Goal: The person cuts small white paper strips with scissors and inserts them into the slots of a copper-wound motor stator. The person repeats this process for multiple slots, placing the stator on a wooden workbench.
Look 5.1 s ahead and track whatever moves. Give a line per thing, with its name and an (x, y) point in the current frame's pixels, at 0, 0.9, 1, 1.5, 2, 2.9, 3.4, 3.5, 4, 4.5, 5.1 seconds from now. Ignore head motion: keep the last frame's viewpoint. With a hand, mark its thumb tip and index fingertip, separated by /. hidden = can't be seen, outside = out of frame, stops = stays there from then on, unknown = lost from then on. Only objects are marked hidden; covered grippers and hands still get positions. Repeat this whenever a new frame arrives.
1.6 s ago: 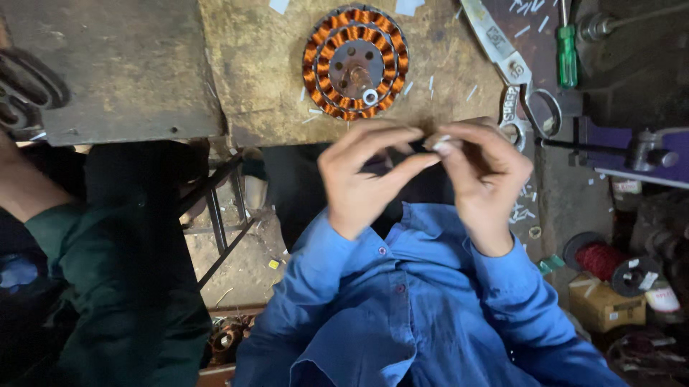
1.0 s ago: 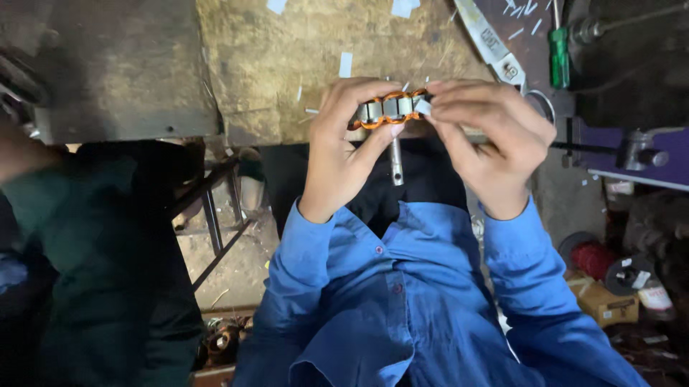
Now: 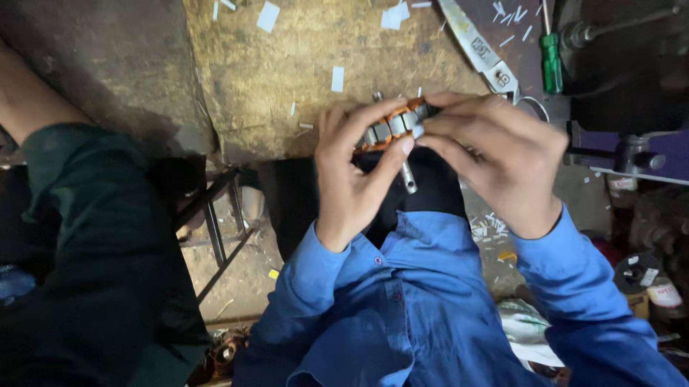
copper-wound motor stator: (392, 126) (411, 121) (414, 119) (419, 113) (408, 138) (386, 117) (347, 87) (347, 86) (351, 79) stops
small white paper piece: (391, 19) (391, 19) (391, 19) (391, 19) (391, 19) (391, 19) (391, 19) (391, 19) (390, 19) (414, 55) (455, 117)
left hand: (406, 140)/(396, 103) (426, 134)/(410, 106) (427, 131)/(413, 104) (433, 123)/(420, 99) (421, 167)/(402, 120) (384, 138)/(387, 126) (331, 77)/(316, 50) (329, 79)/(314, 49) (406, 146)/(395, 142) (413, 147)/(404, 144) (416, 153)/(407, 128)
right hand: (431, 141)/(437, 123) (440, 134)/(440, 125) (441, 127)/(444, 121) (452, 125)/(455, 113) (419, 149)/(448, 109) (407, 122)/(417, 117) (409, 33)/(413, 10) (409, 36)/(406, 7) (403, 29)/(410, 19) (424, 26)/outside (429, 130)/(438, 111)

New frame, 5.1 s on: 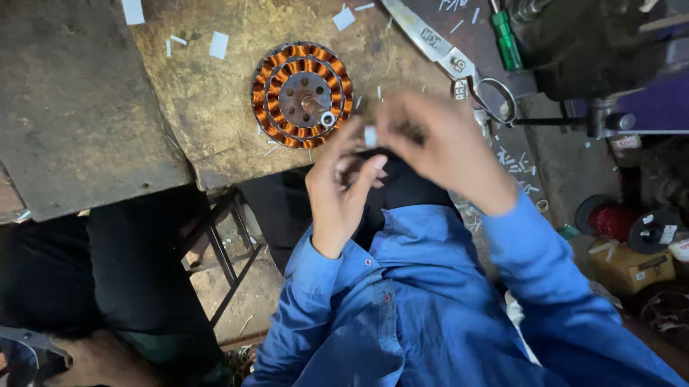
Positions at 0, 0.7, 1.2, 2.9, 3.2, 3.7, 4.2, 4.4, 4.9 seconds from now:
copper-wound motor stator: (301, 95) (301, 95) (301, 95) (301, 95) (301, 95) (335, 116) (332, 134) stops
large metal scissors: (458, 65) (454, 120) (427, 174) hidden hidden (436, 55) stops
small white paper piece: (370, 137) (398, 145) (390, 138) hidden hidden (378, 94) (347, 145) (347, 143) (353, 133)
left hand: (379, 159)/(367, 136) (390, 150)/(395, 142) (384, 143)/(389, 135) (390, 154)/(387, 149) (374, 140)/(346, 116) (342, 137)/(318, 103) (339, 155)/(326, 119) (348, 152)/(332, 117) (349, 146)/(332, 112)
right hand: (385, 136)/(388, 118) (452, 171)/(474, 146) (429, 226)/(446, 202) (367, 145)/(372, 139) (357, 138)/(362, 130) (388, 99)/(401, 85) (359, 149)/(356, 145) (365, 143)/(362, 138) (369, 136)/(365, 132)

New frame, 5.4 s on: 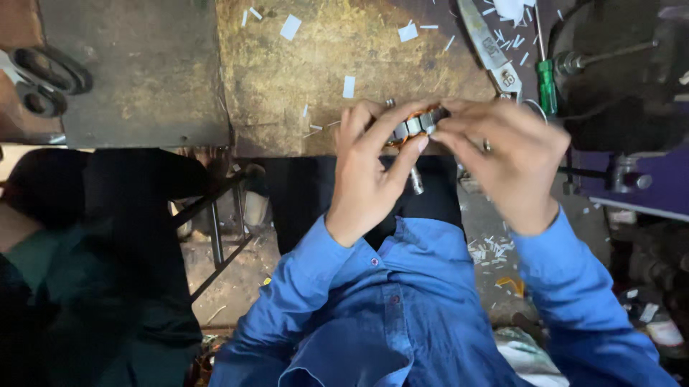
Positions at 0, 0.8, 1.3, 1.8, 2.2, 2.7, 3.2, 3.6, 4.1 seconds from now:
copper-wound motor stator: (409, 126) (414, 112) (355, 104) (339, 94) stops
large metal scissors: (506, 78) (506, 78) (506, 78) (506, 78) (506, 78) (506, 78) (516, 87) (466, 194) (478, 182)
small white paper piece: (407, 32) (407, 32) (407, 32) (407, 32) (407, 32) (395, 31) (438, 160) (437, 147) (431, 142)
left hand: (419, 140)/(415, 102) (407, 136)/(412, 124) (346, 95)/(341, 73) (408, 169)/(396, 151) (418, 162)/(408, 146) (412, 161)/(399, 133) (430, 165)/(435, 160) (428, 151)/(435, 144) (424, 146)/(431, 140)
right hand: (439, 137)/(444, 123) (437, 126)/(448, 120) (435, 63)/(439, 41) (418, 67)/(428, 31) (424, 20)/outside (401, 30)/(412, 8) (502, 149)/(538, 122) (458, 231)/(466, 245) (465, 220)/(470, 218)

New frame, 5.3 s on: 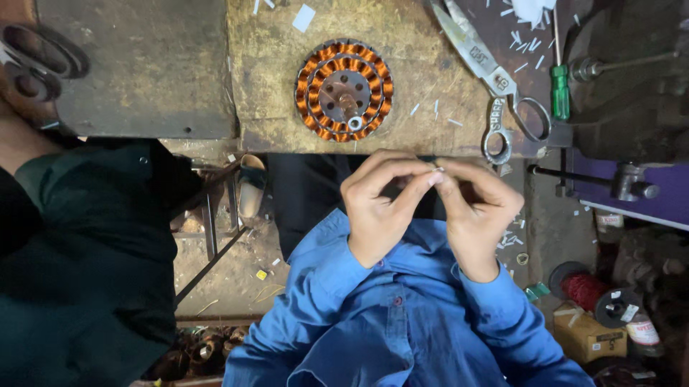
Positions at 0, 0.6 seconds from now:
copper-wound motor stator: (344, 90) (381, 124)
small white paper piece: (439, 170) (422, 118)
left hand: (436, 173)/(426, 164) (376, 138)/(368, 101)
right hand: (440, 172)/(445, 161) (436, 123)/(444, 116)

